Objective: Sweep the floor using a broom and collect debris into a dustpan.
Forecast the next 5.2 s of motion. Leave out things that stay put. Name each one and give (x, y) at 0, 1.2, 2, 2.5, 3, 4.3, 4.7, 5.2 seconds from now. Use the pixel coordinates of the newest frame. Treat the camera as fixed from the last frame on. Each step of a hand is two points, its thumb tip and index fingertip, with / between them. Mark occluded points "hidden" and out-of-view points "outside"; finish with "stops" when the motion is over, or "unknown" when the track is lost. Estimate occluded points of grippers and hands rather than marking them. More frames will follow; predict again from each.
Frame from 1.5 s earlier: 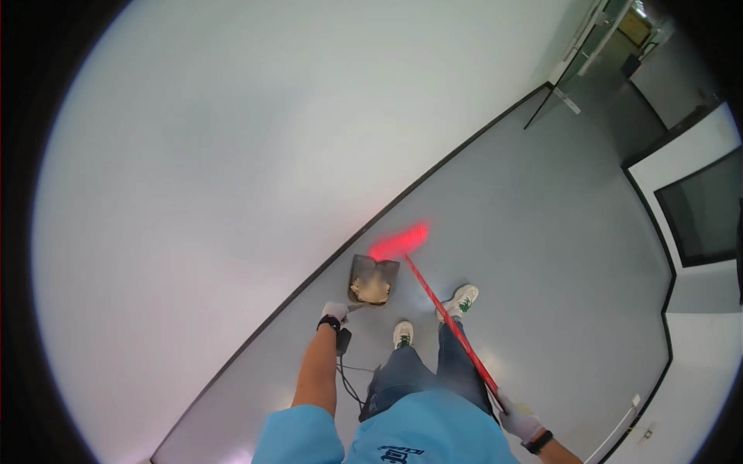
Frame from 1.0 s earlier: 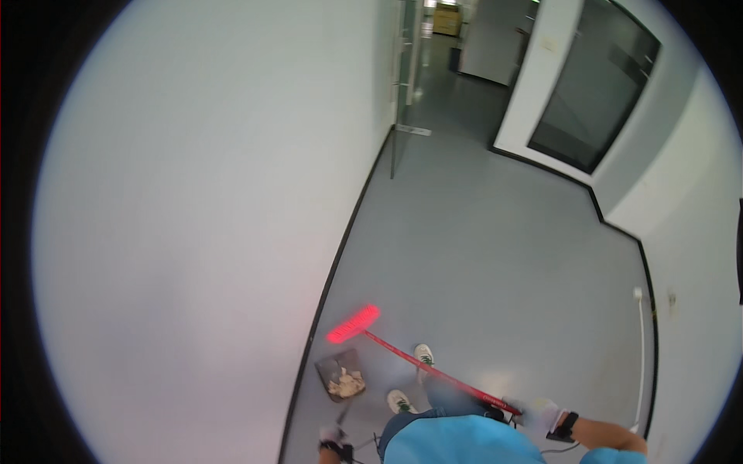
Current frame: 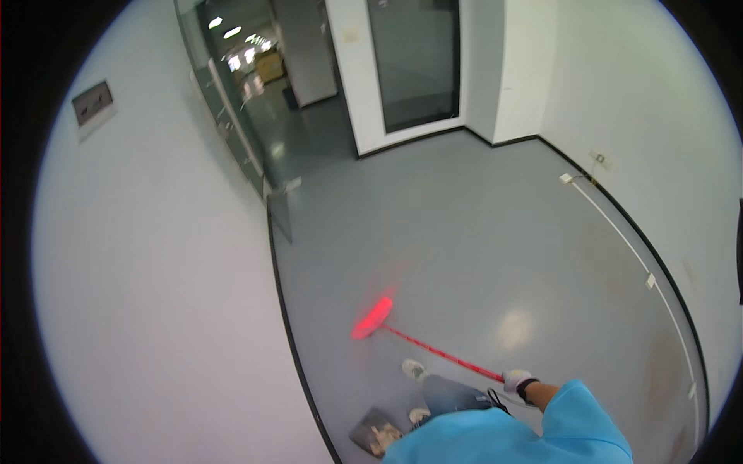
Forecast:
red broom: (420, 343) (443, 323) (383, 327) (278, 314) (252, 281) (182, 302) (212, 292) (282, 280)
gray long-handled dustpan: (376, 433) (403, 453) outside outside (241, 454) outside outside outside
left hand: (382, 444)/(386, 447) outside outside outside outside outside outside outside
right hand: (507, 384)/(507, 380) (512, 366)/(511, 365) (413, 377)/(417, 378) (296, 353)/(297, 355) (252, 316)/(254, 316) (173, 337)/(174, 341) (189, 339)/(192, 343) (259, 324)/(261, 327)

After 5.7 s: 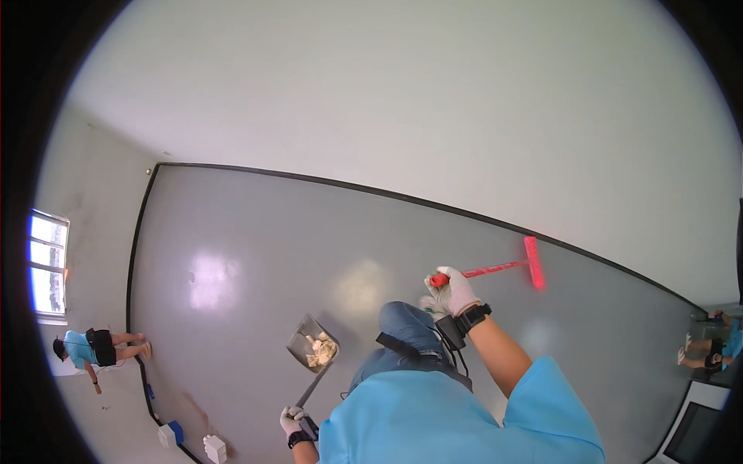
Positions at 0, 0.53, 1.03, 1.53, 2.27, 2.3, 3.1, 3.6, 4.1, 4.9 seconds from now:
red broom: (498, 268) (516, 276) (504, 290) (495, 279) (489, 300) (490, 302) (495, 266) (597, 37) (450, 321) (283, 185)
gray long-handled dustpan: (313, 345) (292, 328) (279, 327) (270, 335) (278, 344) (278, 344) (310, 318) (300, 271) (277, 325) (242, 318)
left hand: (285, 406)/(287, 412) (262, 390)/(264, 397) (264, 400)/(266, 409) (253, 392)/(255, 399) (234, 404)/(236, 411) (232, 404)/(233, 411) (242, 375)/(242, 384) (240, 350)/(236, 361) (242, 381)/(241, 390) (240, 391)/(242, 398)
right hand: (443, 270)/(440, 273) (465, 265)/(465, 268) (453, 258)/(451, 259) (442, 254)/(442, 255) (396, 256)/(392, 263) (398, 256)/(393, 263) (398, 266)/(394, 276) (655, 59)/(666, 68) outside/(554, 463) (447, 275)/(473, 265)

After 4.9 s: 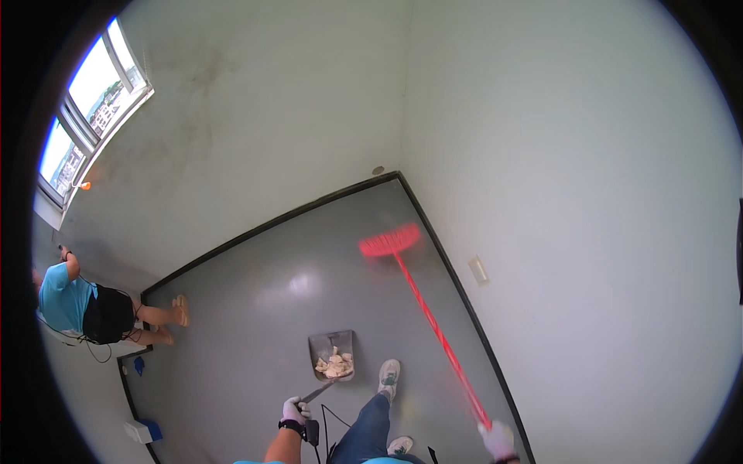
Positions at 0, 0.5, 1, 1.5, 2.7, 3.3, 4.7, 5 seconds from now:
red broom: (431, 318) (430, 279) (435, 393) (316, 316) (405, 345) (464, 412) (469, 405) (458, 453)
gray long-handled dustpan: (332, 356) (334, 337) (323, 352) (310, 351) (322, 377) (336, 387) (354, 388) (355, 405)
left hand: (298, 398)/(297, 403) (294, 393)/(292, 399) (298, 403)/(299, 406) (292, 402)/(300, 405) (300, 421)/(301, 424) (314, 418)/(314, 421) (311, 423)/(310, 426) (308, 434)/(307, 438)
right hand: (481, 429)/(492, 429) (468, 358)/(475, 366) outside (399, 395)/(414, 397) (463, 425)/(469, 428) outside outside outside

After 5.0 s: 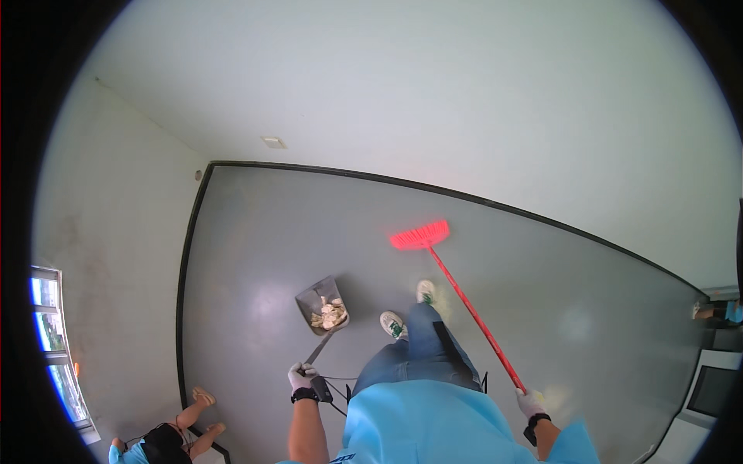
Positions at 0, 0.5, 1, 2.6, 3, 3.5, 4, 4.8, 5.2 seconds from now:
red broom: (466, 302) (361, 256) (438, 257) outside outside outside outside outside outside
gray long-handled dustpan: (323, 306) (316, 311) (317, 300) (348, 462) (356, 463) (369, 460) outside (379, 458) (374, 461)
left hand: (300, 363)/(300, 367) (287, 362)/(287, 367) (288, 346)/(288, 349) outside outside outside outside outside outside
right hand: (521, 391)/(525, 395) (424, 305)/(433, 308) (505, 322)/(513, 328) outside outside outside outside outside outside

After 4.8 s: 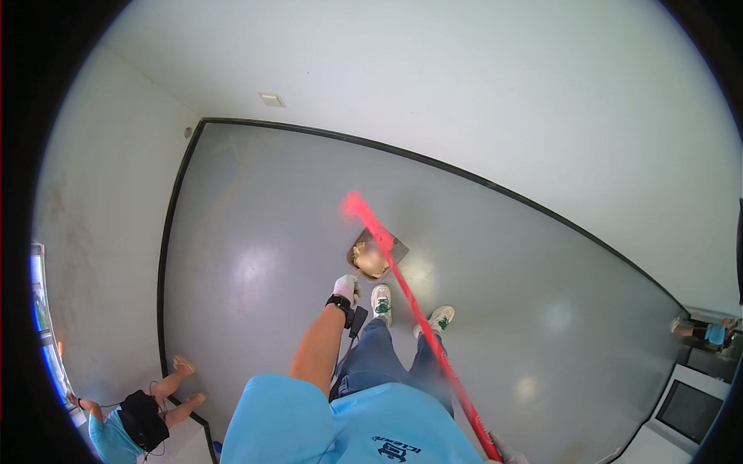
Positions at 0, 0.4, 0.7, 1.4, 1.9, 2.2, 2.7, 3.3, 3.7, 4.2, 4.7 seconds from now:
red broom: (418, 313) (487, 275) (507, 247) (481, 123) (470, 104) (467, 101) (438, 78) (436, 110) (441, 93) (463, 122) (441, 102)
gray long-handled dustpan: (375, 253) (373, 248) (378, 218) (370, 117) (368, 102) (366, 111) (361, 114) (386, 123) (392, 138) (402, 135) (398, 146)
left hand: (356, 278)/(360, 278) (348, 292)/(347, 296) (368, 258)/(370, 265) (370, 146)/(370, 154) (360, 124)/(359, 128) (359, 130)/(359, 135) (362, 139)/(364, 142) (375, 142)/(379, 148) (387, 162)/(393, 161) (402, 149)/(404, 153) (401, 168)/(405, 166)
right hand: outside/(497, 436) (521, 397)/(529, 373) (547, 349)/(551, 328) (533, 187)/(534, 180) (509, 154)/(513, 153) (510, 156)/(514, 150) (511, 145)/(508, 134) (585, 167)/(569, 159) (512, 147)/(504, 131) (595, 162)/(580, 153) (529, 138)/(519, 128)

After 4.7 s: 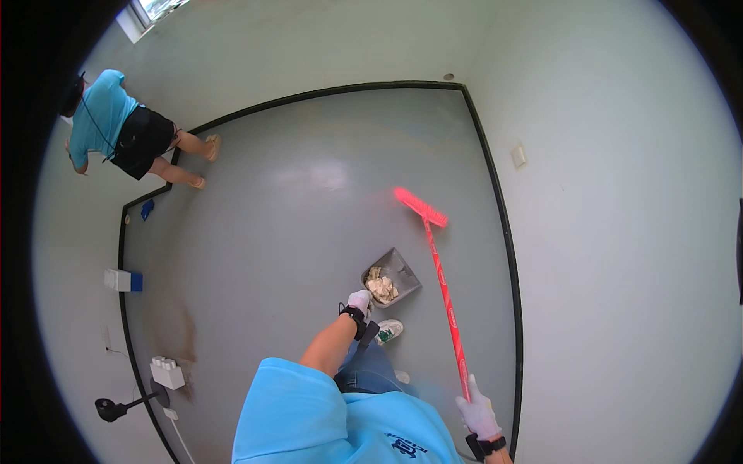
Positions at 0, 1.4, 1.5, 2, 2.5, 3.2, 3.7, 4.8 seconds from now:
red broom: (445, 290) (463, 280) (464, 285) (478, 292) (475, 246) (408, 180) (314, 91) (440, 212)
gray long-handled dustpan: (390, 278) (369, 272) (364, 276) (353, 285) (355, 262) (348, 228) (327, 174) (335, 179)
left hand: (370, 295)/(375, 297) (355, 327)/(355, 331) (354, 334)/(355, 337) (339, 356)/(341, 358) (352, 306)/(351, 309) (339, 278)/(340, 280) (330, 221)/(331, 223) (332, 218)/(332, 221)
right hand: (461, 401)/(475, 381) (490, 382)/(494, 371) (487, 389)/(488, 378) (485, 412)/(487, 413) (510, 363)/(519, 367) (517, 255)/(528, 259) (364, 99)/(375, 104) (532, 306)/(534, 320)

